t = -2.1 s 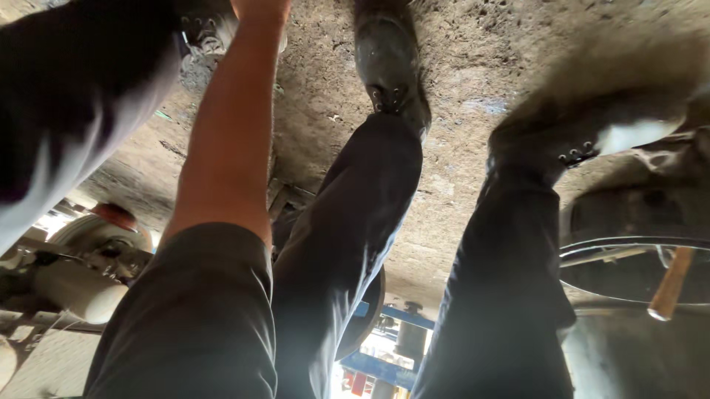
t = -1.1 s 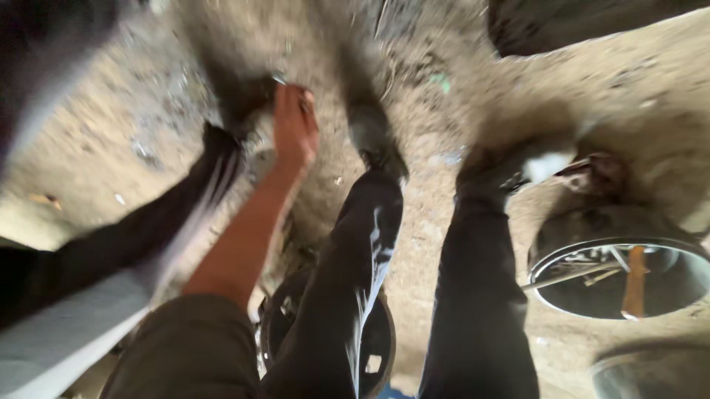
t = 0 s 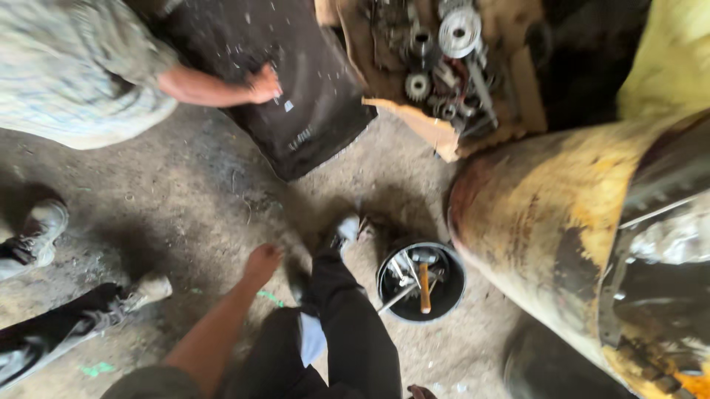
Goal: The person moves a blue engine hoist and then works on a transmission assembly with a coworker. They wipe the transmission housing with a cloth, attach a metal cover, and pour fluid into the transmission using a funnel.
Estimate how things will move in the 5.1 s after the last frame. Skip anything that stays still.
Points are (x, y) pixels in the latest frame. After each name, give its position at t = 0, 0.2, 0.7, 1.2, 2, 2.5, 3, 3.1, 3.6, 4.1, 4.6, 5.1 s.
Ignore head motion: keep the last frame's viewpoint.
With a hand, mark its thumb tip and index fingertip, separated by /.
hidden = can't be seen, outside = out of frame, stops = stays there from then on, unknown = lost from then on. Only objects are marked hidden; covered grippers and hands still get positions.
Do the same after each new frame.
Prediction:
left hand: (282, 250)/(278, 254) (228, 293)/(231, 294) outside outside outside outside outside outside outside outside outside outside
right hand: (409, 373)/(405, 380) (418, 357)/(417, 364) (436, 366)/(436, 370) (441, 338)/(443, 338) (394, 174)/(403, 174) (307, 260)/(317, 253) (367, 331)/(375, 331) (376, 326)/(382, 327) (293, 262)/(303, 256) outside outside outside

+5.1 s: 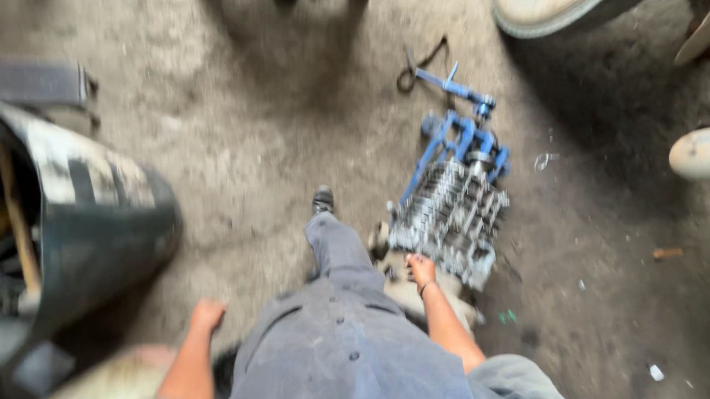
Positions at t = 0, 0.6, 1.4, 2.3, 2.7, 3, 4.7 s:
left hand: (233, 300)/(225, 307) (238, 74)/(234, 80) outside outside outside outside outside
right hand: (405, 254)/(404, 259) (401, 95)/(397, 101) (395, 58)/(387, 61) (331, 33)/(325, 38) (304, 8)/(299, 13) (303, 62)/(299, 65) (334, 24)/(328, 29)

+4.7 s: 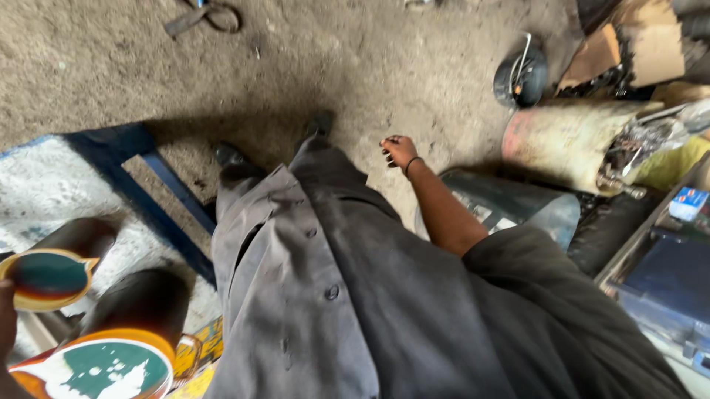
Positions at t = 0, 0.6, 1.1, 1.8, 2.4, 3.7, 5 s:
small yellow measuring jug: (53, 272) (55, 281) (51, 270) (255, 81) outside outside outside
left hand: (19, 273)/(23, 273) (35, 294)/(20, 300) (22, 287)/(5, 286) (185, 108)/(166, 122) outside outside outside
right hand: (382, 141)/(382, 145) (381, 128)/(381, 132) (383, 138)/(383, 142) (413, 135)/(408, 140) (457, 139)/(452, 141) (562, 58)/(555, 61) outside

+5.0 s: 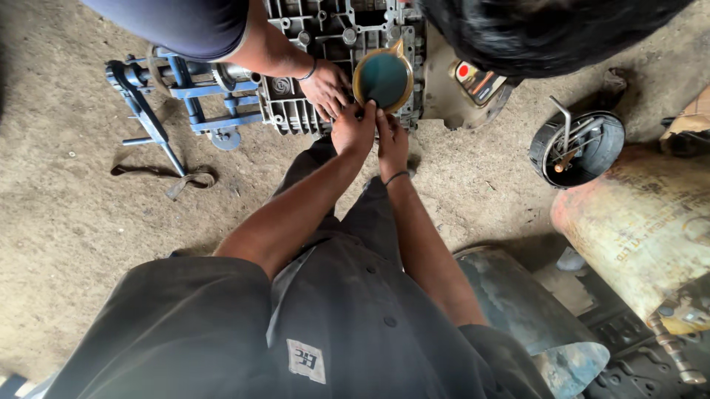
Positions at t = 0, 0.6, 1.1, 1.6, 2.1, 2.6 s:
small yellow measuring jug: (383, 80) (385, 69) (383, 63) (380, 64) (382, 63) (379, 68)
left hand: (372, 101)/(365, 111) (382, 94)/(378, 106) (383, 86)/(379, 102) (381, 93)/(378, 102) (382, 104)/(376, 102) (300, 192)/(296, 189)
right hand: (383, 111)/(376, 111) (391, 95)/(380, 100) (392, 87)/(385, 95) (392, 89)/(388, 98) (392, 87)/(388, 98) (385, 94)/(387, 108)

